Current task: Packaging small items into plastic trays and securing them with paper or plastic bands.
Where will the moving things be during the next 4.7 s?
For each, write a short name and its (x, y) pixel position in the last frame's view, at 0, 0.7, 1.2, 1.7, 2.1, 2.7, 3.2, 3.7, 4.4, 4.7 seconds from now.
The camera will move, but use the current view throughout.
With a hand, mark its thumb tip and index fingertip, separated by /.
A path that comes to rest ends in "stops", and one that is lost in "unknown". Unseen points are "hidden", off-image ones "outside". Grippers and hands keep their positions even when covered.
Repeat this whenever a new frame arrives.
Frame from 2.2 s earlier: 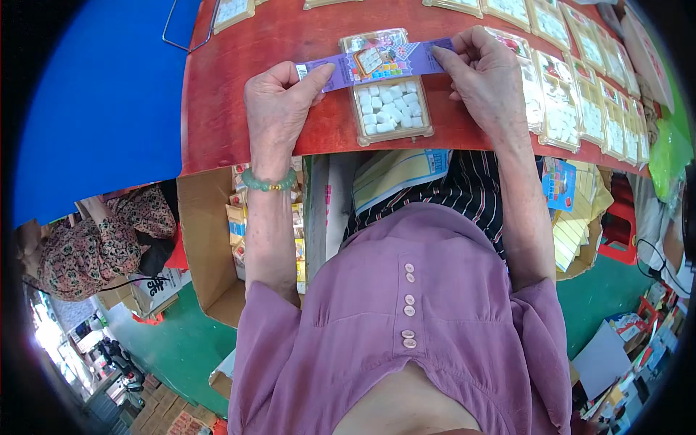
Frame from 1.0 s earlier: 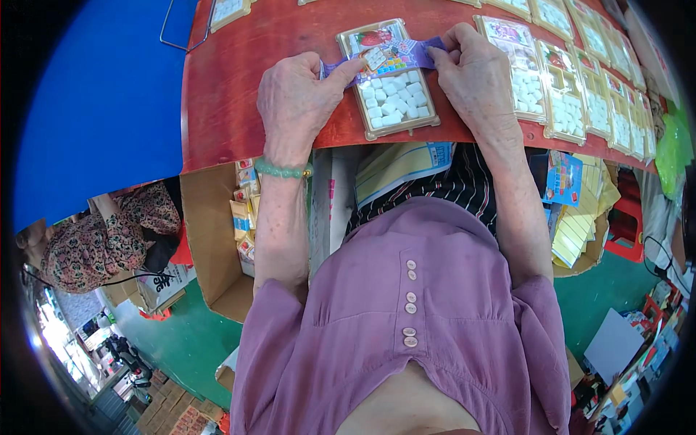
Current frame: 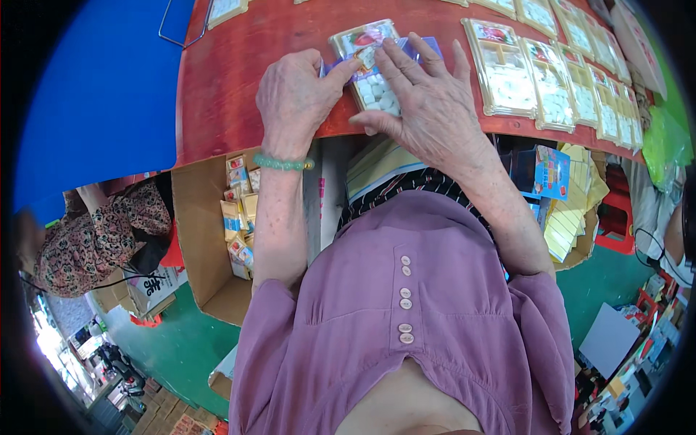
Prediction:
clear candy tray with strawberry picture: (375, 72) (381, 119) (357, 152) (333, 146) (345, 145) (377, 153) (374, 198) (375, 209) (357, 152) (315, 182)
purple label band: (375, 59) (380, 105) (357, 135) (335, 138) (350, 150) (376, 162) (386, 213) (391, 222) (375, 166) (333, 196)
left hand: (361, 65)/(314, 89) (359, 126)/(315, 151) (339, 140)/(337, 146) (312, 152)/(305, 143) (326, 164)/(314, 151) (333, 175)/(332, 160) (366, 218)/(379, 181) (392, 204)/(400, 158) (361, 177)/(354, 152) (322, 195)/(318, 177)
right hand: (361, 122)/(387, 51) (413, 143)/(392, 107) (390, 167)/(370, 142) (387, 194)/(358, 151) (383, 145)/(376, 121) (403, 143)/(387, 126) (390, 194)/(376, 184) (389, 203)/(371, 185) (383, 161)/(378, 141) (384, 193)/(384, 151)

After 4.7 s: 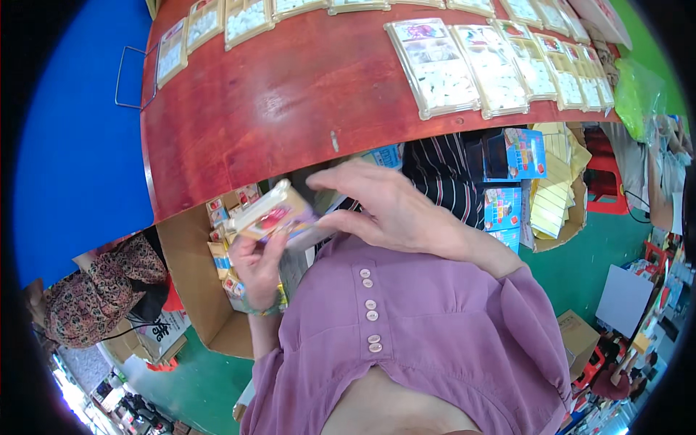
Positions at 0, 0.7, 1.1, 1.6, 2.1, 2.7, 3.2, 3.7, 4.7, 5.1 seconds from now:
clear candy tray with strawberry picture: (274, 220) (241, 280) stops
purple label band: (291, 229) (239, 278) hidden hidden hidden hidden hidden hidden hidden hidden
clear candy tray with strawberry picture: (433, 67) (378, 73) (328, 82) (336, 100) stops
clear tray of white candies: (492, 69) (453, 63) (419, 60) (415, 65) (415, 65) (415, 65) (415, 65) (415, 65) hidden hidden
yellow backing sheet with blue edges: (381, 159) (381, 159) (381, 159) (361, 164) (361, 166) (353, 177) (351, 182) (364, 204) hidden hidden
yellow sheet of purple labels: hidden hidden hidden hidden hidden hidden (320, 159) (363, 166) (375, 166) (374, 166)
purple label band: hidden hidden hidden hidden hidden hidden hidden (359, 153) (374, 156) (376, 158)
left hand: (282, 231)/(275, 215) (221, 288)/(222, 287) (223, 247)/(221, 238) (371, 174)/(345, 138) (380, 191)/(373, 156) (311, 174)/(307, 170) (305, 165)/(305, 161) (330, 167)/(335, 166) (347, 192)/(350, 186) (351, 191)/(355, 188)
right hand: (328, 222)/(319, 183) (377, 131)/(392, 67) (324, 130)/(345, 68) (419, 174)/(418, 169) (379, 147)/(387, 119) (382, 143)/(395, 120) (404, 132)/(406, 119) (375, 184)/(403, 124) (374, 187)/(369, 180) (373, 189)/(368, 184)

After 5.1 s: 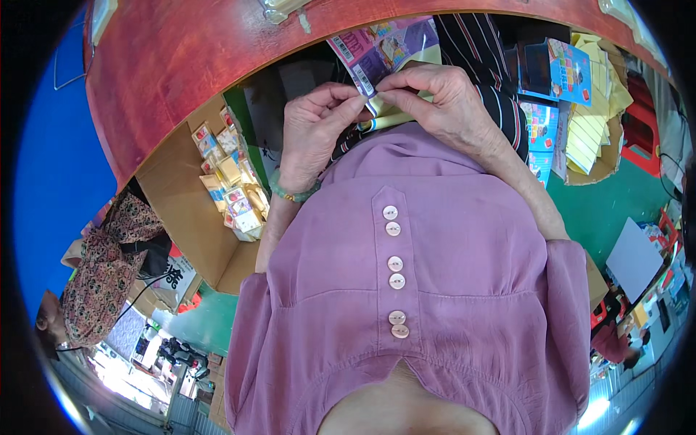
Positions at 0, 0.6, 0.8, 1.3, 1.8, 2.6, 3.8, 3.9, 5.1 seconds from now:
yellow sheet of purple labels: (391, 63) (394, 61) (397, 62) (397, 65) (389, 64) (393, 65) (382, 66) (382, 64) (365, 74)
left hand: (359, 98)/(365, 94) (369, 97)/(375, 96) (370, 99)/(377, 97) (371, 98)/(377, 95) (364, 96)/(370, 95) (371, 103)/(375, 99) (368, 103)/(373, 102) (370, 104)/(376, 102) (338, 95)/(339, 97)
right hand: (391, 94)/(383, 88) (393, 97)/(386, 89) (394, 98)/(386, 91) (395, 99)/(388, 91) (394, 97)/(385, 91) (391, 101)/(385, 95) (379, 104)/(378, 96) (379, 103)/(379, 96) (397, 75)/(391, 77)

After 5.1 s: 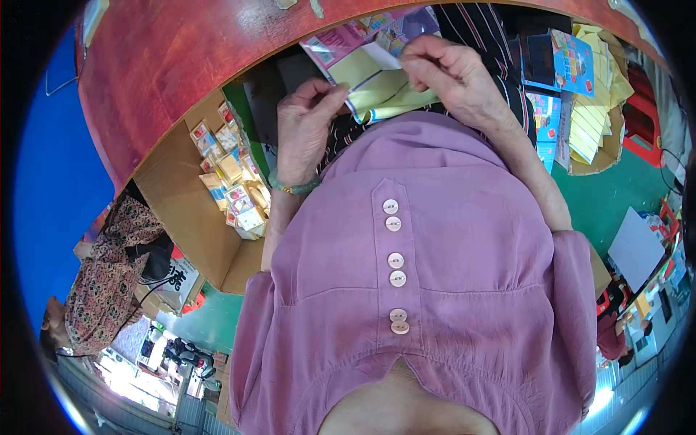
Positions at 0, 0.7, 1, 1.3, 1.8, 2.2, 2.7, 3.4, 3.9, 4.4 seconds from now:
purple label band: (400, 38) (580, 47) (481, 53) (348, 87) (315, 133) (339, 129) outside outside outside outside
left hand: (345, 88)/(345, 90) (292, 81)/(290, 81) (323, 104)/(330, 96) (338, 120)/(359, 121) (253, 199)/(270, 176) (251, 202)/(268, 175) (185, 16)/(190, 10) outside outside outside
right hand: (407, 66)/(400, 69) (624, 98)/(616, 89) (511, 81)/(508, 80) (369, 143)/(367, 127) (438, 54)/(414, 39) (432, 72)/(424, 68) outside unknown

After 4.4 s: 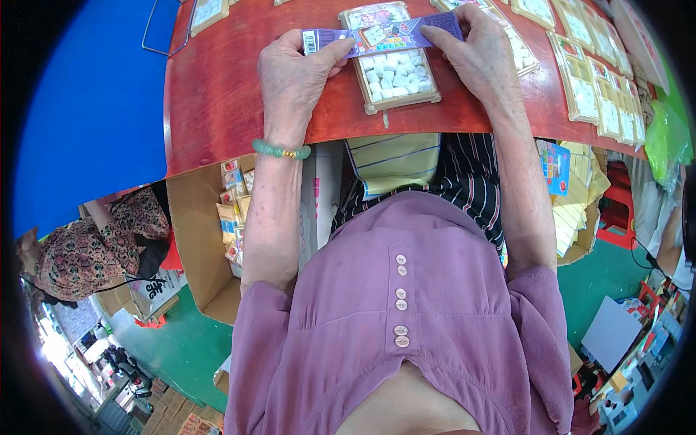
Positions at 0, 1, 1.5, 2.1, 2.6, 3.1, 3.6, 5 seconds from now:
clear candy tray with strawberry picture: (389, 58) (396, 59) (384, 115) (390, 137) (392, 134) (387, 134) (388, 138) (415, 145)
purple label band: (383, 37) (393, 39) (382, 98) (387, 123) (389, 119) (383, 121) (384, 126) (413, 147)
left hand: (347, 42)/(338, 44) (368, 50)/(333, 60) (355, 107)/(326, 109) (358, 129)/(324, 140) (358, 128)/(345, 124) (367, 130)/(343, 117) (359, 140)/(338, 122) (386, 153)/(360, 124)
right hand: (432, 29)/(455, 27) (434, 37)/(448, 21) (437, 96)/(451, 90) (441, 127)/(455, 124) (441, 127)/(454, 127) (437, 123)/(448, 119) (442, 126)/(444, 124) (451, 171)/(464, 150)

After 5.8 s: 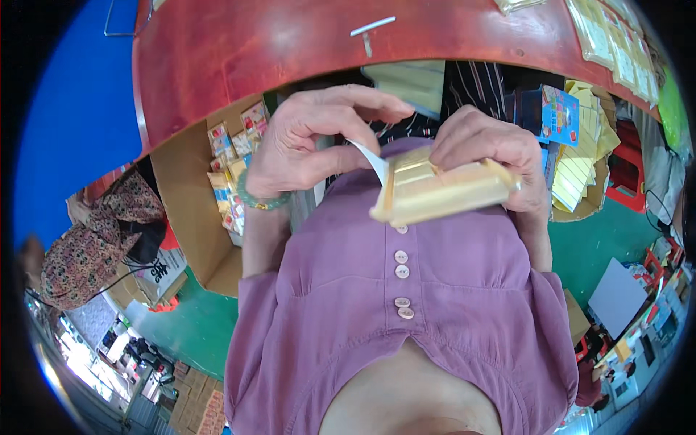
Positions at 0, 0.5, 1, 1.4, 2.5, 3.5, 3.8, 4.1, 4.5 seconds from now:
clear candy tray with strawberry picture: (440, 185) (438, 213) (432, 220) (431, 225) (450, 198) (475, 141) (349, 124) (212, 178) (253, 209)
purple label band: (375, 165) (403, 200) (407, 205) (419, 207) (444, 171) hidden hidden (211, 172) hidden
left hand: (370, 164)/(378, 153) (390, 193)/(416, 174) (398, 198)/(423, 181) (399, 169)/(411, 153) (417, 182)/(446, 154) (422, 150)/(431, 121) (337, 147)/(334, 138) (203, 192)/(203, 183) (238, 150)/(231, 142)
right hand: (457, 191)/(446, 168) (457, 215)/(446, 186) (455, 221)/(449, 201) (453, 235)/(446, 212) (459, 197)/(460, 176) (449, 149)/(450, 128) (382, 170)/(362, 117) (402, 145)/(396, 117) (433, 68)/(455, 57)

